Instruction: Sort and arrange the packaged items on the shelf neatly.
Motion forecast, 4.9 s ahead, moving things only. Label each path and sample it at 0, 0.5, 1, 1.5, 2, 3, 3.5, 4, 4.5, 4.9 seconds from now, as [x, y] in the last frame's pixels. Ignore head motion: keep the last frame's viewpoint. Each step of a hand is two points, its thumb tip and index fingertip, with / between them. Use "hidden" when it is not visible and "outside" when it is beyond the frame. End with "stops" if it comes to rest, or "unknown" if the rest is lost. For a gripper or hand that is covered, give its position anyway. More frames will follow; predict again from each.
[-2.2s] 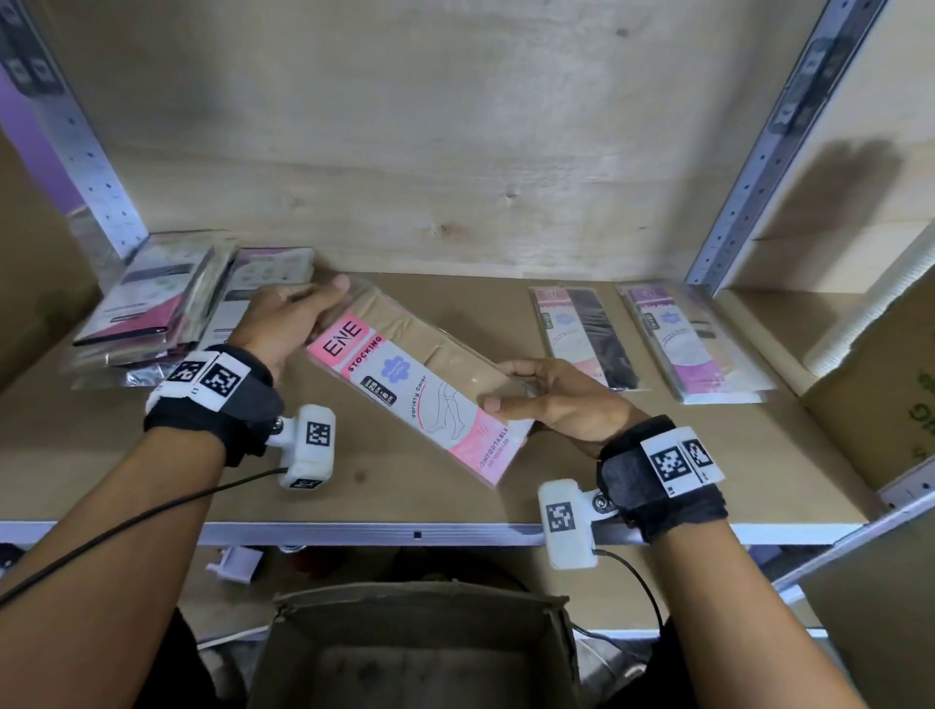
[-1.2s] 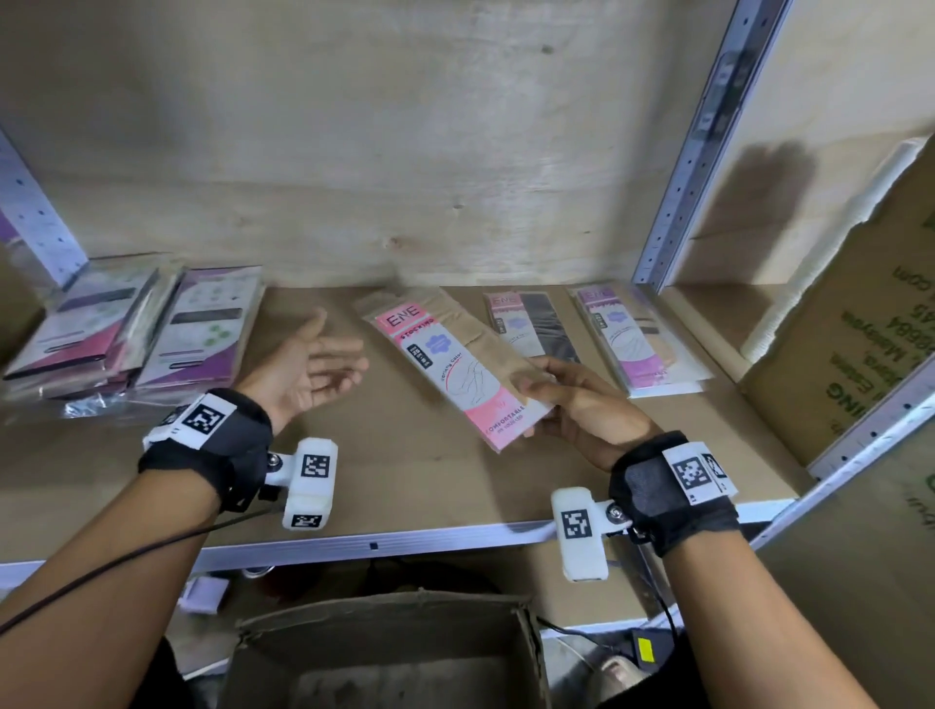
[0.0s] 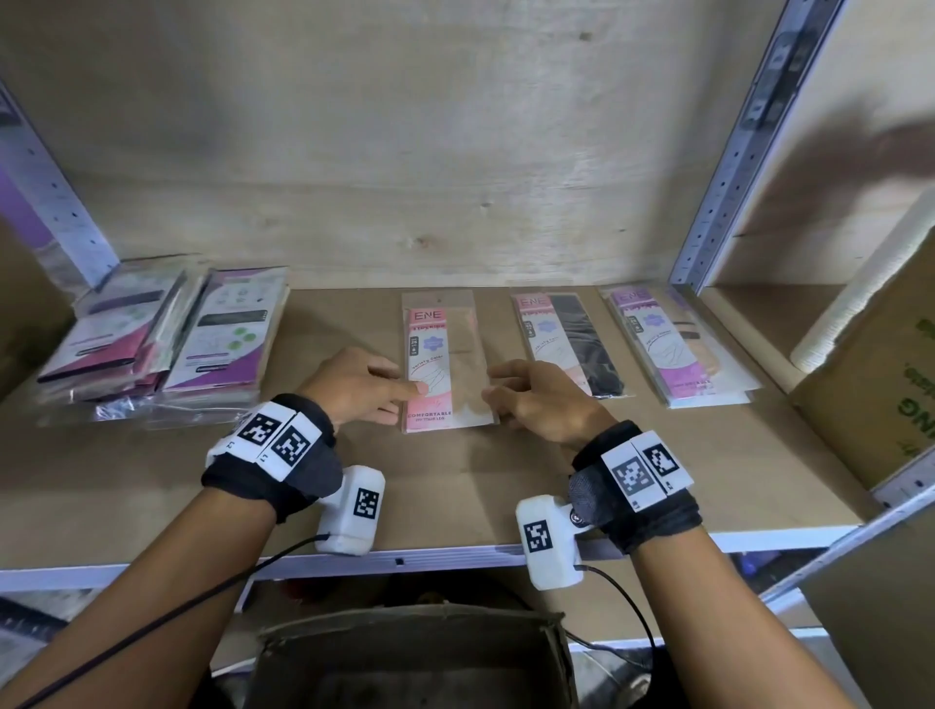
pink-label beige stocking packet: [446, 361] [455, 353] [461, 353] [460, 345] stops
purple-label stocking packet: [229, 330] [229, 330] [229, 330] [229, 330] [229, 330] [350, 320] [408, 380] [415, 421] [443, 431] [447, 440]
left hand: [426, 389]/[415, 378] [437, 379]/[430, 368] [440, 377]/[428, 361] [242, 320]/[243, 309] [98, 347]/[91, 342] [297, 332]/[294, 341] [357, 348]/[353, 336] [323, 310]/[335, 326] [340, 313]/[335, 363] [338, 317]/[308, 374]
right hand: [481, 391]/[487, 372] [485, 387]/[489, 365] [489, 386]/[495, 364] [405, 371]/[399, 374] [211, 365]/[265, 363] [414, 229]/[389, 281] [415, 373]/[430, 381] [448, 405]/[441, 407] [489, 418]/[479, 413] [498, 423]/[481, 415]

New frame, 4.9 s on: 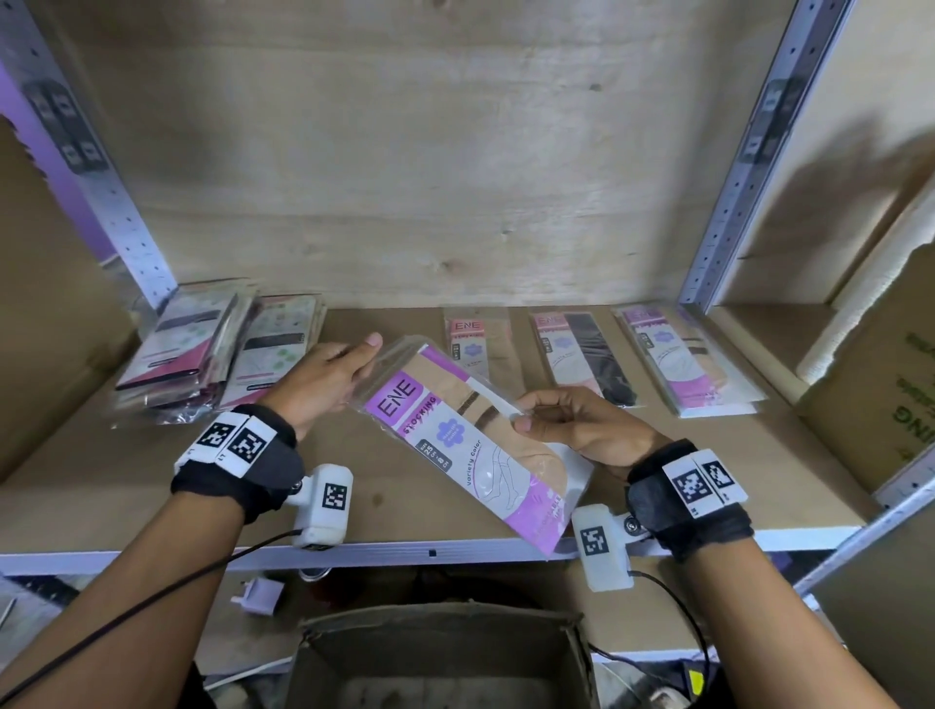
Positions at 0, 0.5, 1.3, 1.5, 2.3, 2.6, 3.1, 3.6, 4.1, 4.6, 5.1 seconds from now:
purple-label stocking packet: [475, 443] [464, 437] [561, 360] [579, 338] [665, 358] [663, 357] [672, 355] [682, 352] stops
pink-label beige stocking packet: [273, 346] [273, 346] [273, 346] [273, 346] [273, 346] [273, 346] [273, 346] [273, 346] [273, 346] [289, 360] [409, 357]
left hand: [380, 333]/[354, 382] [373, 332]/[381, 364] [585, 397]/[588, 388] [605, 367]/[602, 359] [697, 365]/[658, 353] [698, 379]/[663, 358] [669, 337]/[639, 346] [365, 334]/[364, 340] [232, 346]/[236, 356] [213, 353]/[218, 358] [355, 375]/[360, 348]
right hand: [521, 428]/[505, 421] [519, 427]/[507, 423] [620, 366]/[615, 365] [654, 379]/[657, 347] [744, 373]/[750, 357] [739, 383]/[747, 369] [743, 359]/[746, 334] [520, 392]/[510, 393] [300, 355]/[320, 362] [288, 391]/[304, 374] [418, 326]/[412, 332]

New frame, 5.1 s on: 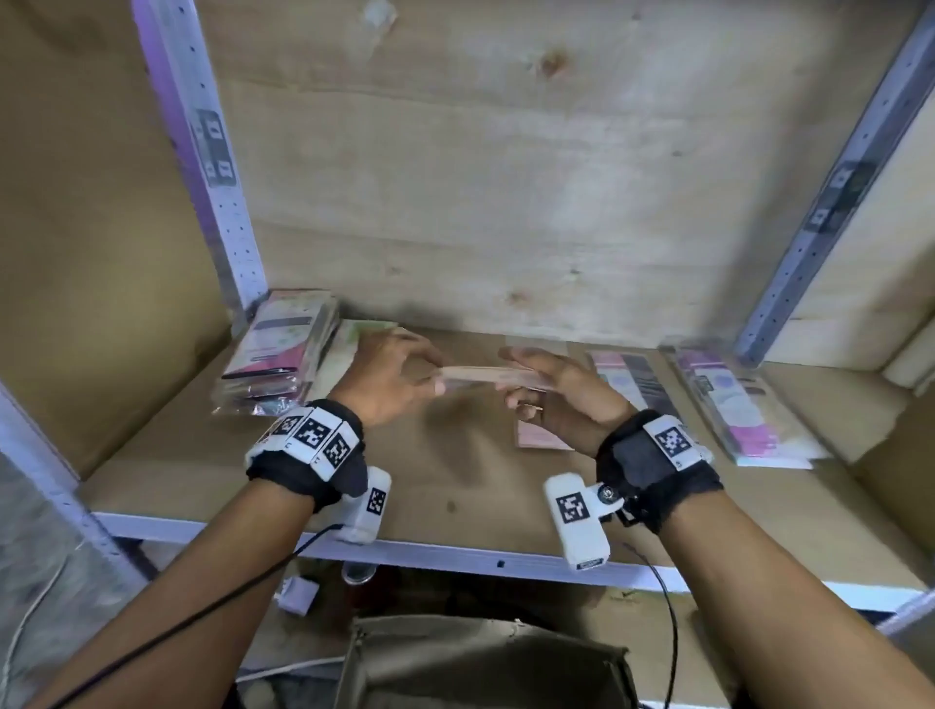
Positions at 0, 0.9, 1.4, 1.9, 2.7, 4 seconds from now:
pink-label beige stocking packet: [489, 377] [525, 431] [522, 431] [518, 415] [510, 402] [558, 372]
left hand: [443, 388]/[448, 365] [481, 320]/[472, 313] [454, 326]/[447, 361] [446, 326]/[449, 339] [421, 322]/[438, 321] [528, 405]/[524, 390]
right hand: [512, 350]/[501, 355] [547, 430]/[536, 422] [576, 445]/[568, 438] [580, 417]/[571, 411] [592, 415]/[576, 404] [579, 421]/[585, 391]

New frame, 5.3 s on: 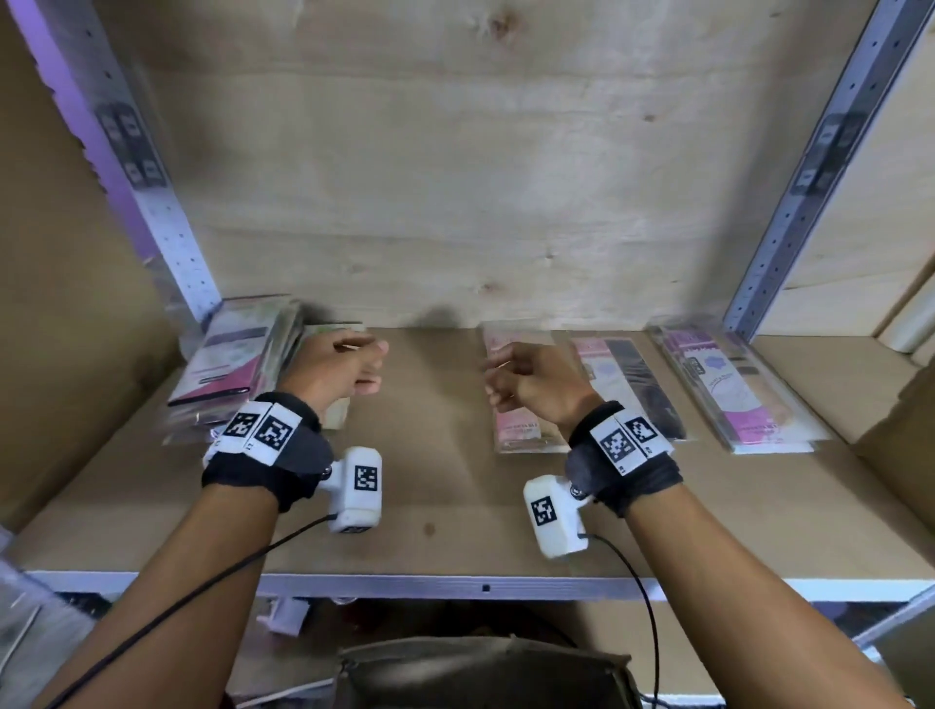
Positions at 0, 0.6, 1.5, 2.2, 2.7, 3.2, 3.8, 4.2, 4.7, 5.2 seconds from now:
green foot sock packet: [327, 358] [327, 358] [395, 406] [474, 381] [511, 451] [544, 422] [535, 395] [477, 365] [414, 382] [417, 390]
left hand: [382, 344]/[378, 340] [230, 369]/[234, 370] [359, 374]/[357, 387] [448, 362]/[455, 351] [462, 344]/[455, 364] [496, 367]/[497, 373] [516, 411]/[516, 403] [459, 386]/[452, 379] [403, 398]/[394, 396] [407, 401]/[387, 388]
right hand: [492, 376]/[487, 372] [305, 405]/[319, 396] [427, 402]/[432, 400] [526, 383]/[533, 370] [568, 457]/[550, 438] [605, 436]/[595, 444] [568, 414]/[561, 418] [511, 404]/[508, 381] [440, 423]/[453, 395] [446, 424]/[453, 409]

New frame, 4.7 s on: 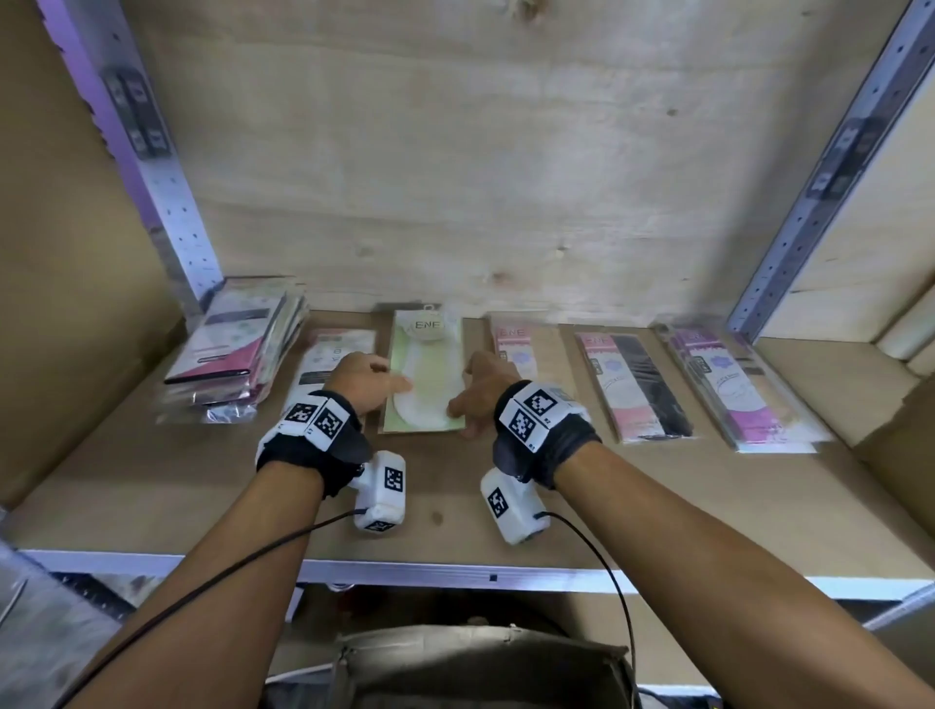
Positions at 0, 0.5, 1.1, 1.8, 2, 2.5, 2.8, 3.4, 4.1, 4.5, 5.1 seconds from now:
green foot sock packet: [424, 370] [423, 378] [427, 377] [440, 406] stops
pink-label beige stocking packet: [329, 365] [329, 365] [329, 365] [329, 365] [329, 365] [356, 392] [390, 355] [453, 310] [457, 404] [462, 394] [482, 373]
left hand: [411, 385]/[402, 383] [415, 389]/[395, 375] [420, 383]/[399, 368] [302, 386]/[300, 398] [295, 406]/[284, 412] [267, 424]/[284, 407] [329, 398]/[338, 343] [419, 347]/[417, 352] [392, 315]/[378, 323] [386, 329]/[390, 345] [396, 314]/[395, 352]
right hand: [450, 412]/[463, 385] [455, 413]/[463, 398] [456, 409]/[465, 399] [371, 394]/[364, 385] [353, 398]/[352, 388] [369, 392]/[355, 375] [410, 347]/[394, 338] [505, 361]/[492, 357] [532, 419]/[517, 416] [552, 383]/[539, 382] [585, 388]/[582, 361]

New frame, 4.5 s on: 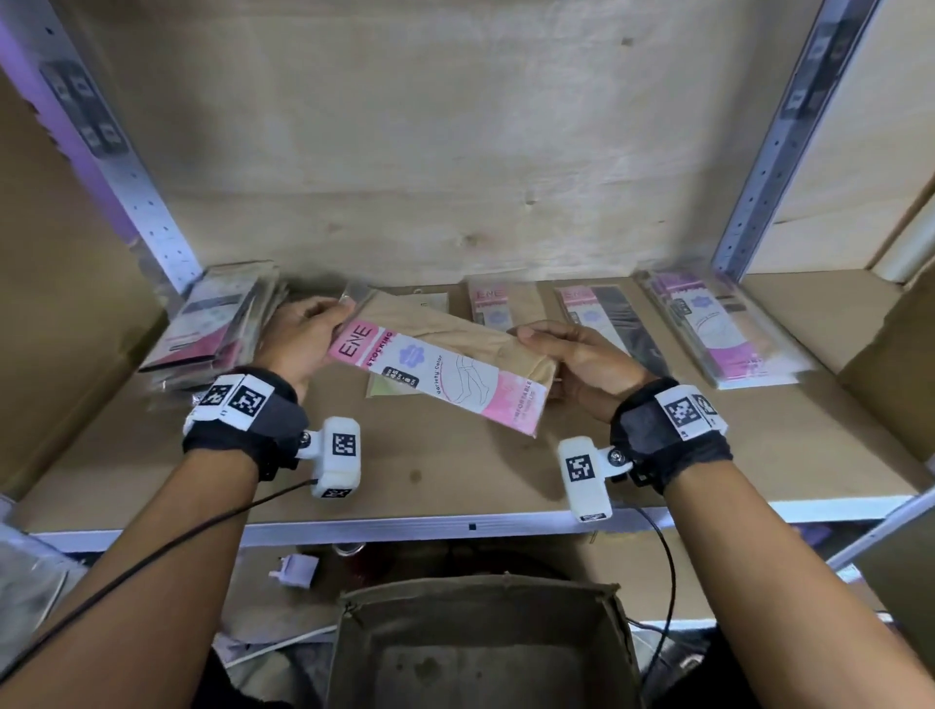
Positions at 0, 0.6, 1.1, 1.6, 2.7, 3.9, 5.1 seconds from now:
pink-label beige stocking packet: [443, 360] [464, 336] [459, 340] [443, 336] [503, 301] [514, 335] [514, 335]
left hand: [352, 299]/[357, 315] [357, 283]/[364, 321] [342, 297]/[363, 322] [326, 287]/[355, 300] [492, 349]/[485, 330] [477, 335]/[448, 326] [171, 354]/[180, 366]
right hand: [517, 336]/[505, 336] [550, 338]/[546, 311] [549, 341]/[542, 313] [538, 343]/[527, 311] [541, 347]/[556, 319] [541, 353]/[561, 328] [237, 348]/[219, 348]

